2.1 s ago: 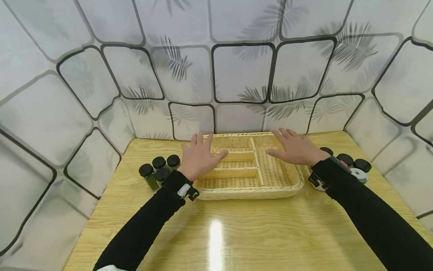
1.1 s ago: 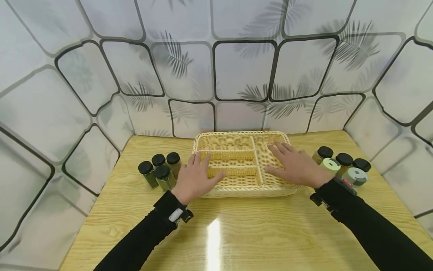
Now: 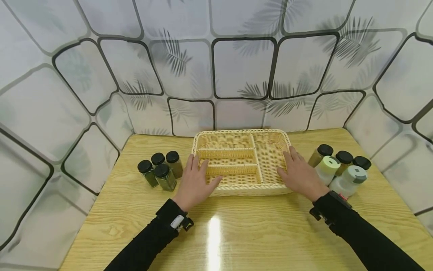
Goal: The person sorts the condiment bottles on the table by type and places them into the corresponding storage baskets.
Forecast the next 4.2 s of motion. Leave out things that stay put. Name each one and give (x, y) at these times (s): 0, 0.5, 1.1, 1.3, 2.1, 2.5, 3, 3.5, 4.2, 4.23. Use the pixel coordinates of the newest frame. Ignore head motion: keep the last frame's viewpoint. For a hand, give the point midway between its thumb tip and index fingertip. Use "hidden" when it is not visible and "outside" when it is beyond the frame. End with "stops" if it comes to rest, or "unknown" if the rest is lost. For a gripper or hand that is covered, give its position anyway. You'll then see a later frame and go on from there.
woven wicker divided basket: (244, 161) (244, 161) (244, 161) (244, 161) (244, 161) (244, 161) (244, 164) (244, 168) (244, 171) (244, 171)
left hand: (214, 169) (210, 167) (205, 165) (202, 165) (202, 166) (202, 166) (201, 168) (201, 171) (201, 176) (201, 176)
right hand: (281, 159) (283, 158) (284, 158) (285, 158) (289, 157) (288, 157) (288, 160) (290, 163) (291, 166) (291, 167)

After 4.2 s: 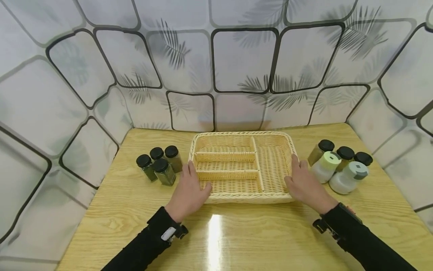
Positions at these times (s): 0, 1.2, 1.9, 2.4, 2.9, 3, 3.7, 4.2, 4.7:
left hand: (200, 172) (199, 176) (198, 176) (198, 175) (197, 175) (196, 175) (176, 163) (166, 162) (165, 163)

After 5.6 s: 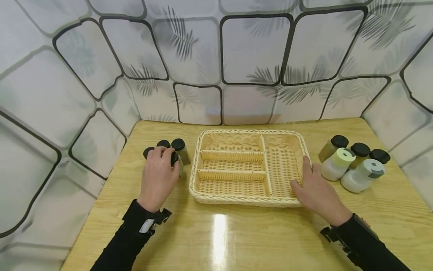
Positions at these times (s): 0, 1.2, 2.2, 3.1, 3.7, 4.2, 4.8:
black-lidded green herb jar: (176, 163) (209, 161) (238, 169) (256, 178) (259, 181) stops
left hand: (175, 156) (209, 152) (242, 163) (257, 173) (259, 176) (261, 177) (264, 176)

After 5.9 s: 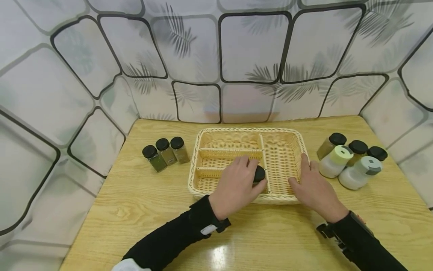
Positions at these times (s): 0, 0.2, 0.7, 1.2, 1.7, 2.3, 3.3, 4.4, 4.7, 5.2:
black-lidded dark green herb jar: (155, 158) (155, 158) (155, 158) (155, 158) (155, 158) (155, 158) (155, 158) (157, 159) (159, 161) (163, 161)
left hand: (261, 171) (256, 172) (239, 168) (210, 158) (191, 155) (174, 153) (158, 147) (155, 151) (157, 151) (160, 151)

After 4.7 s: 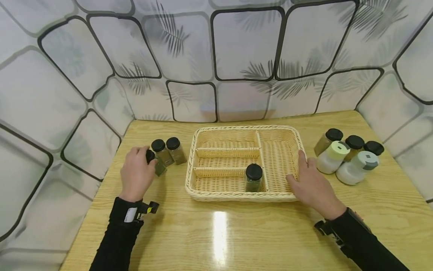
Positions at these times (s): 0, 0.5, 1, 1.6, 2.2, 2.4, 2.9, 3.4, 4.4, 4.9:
black-lidded dark green herb jar: (155, 163) (159, 162) (165, 161) (185, 162) (205, 166) (210, 167) (215, 171) (214, 174) stops
left hand: (153, 153) (156, 152) (163, 151) (186, 153) (207, 157) (212, 159) (217, 163) (218, 167) stops

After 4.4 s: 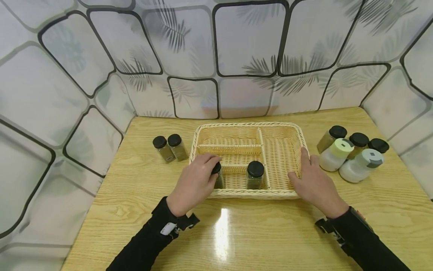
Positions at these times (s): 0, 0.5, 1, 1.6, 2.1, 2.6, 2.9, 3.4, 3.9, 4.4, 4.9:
left hand: (219, 166) (221, 165) (221, 165) (223, 165) (220, 165) (218, 165) (220, 165) (223, 165) (220, 160) (198, 142) (183, 136)

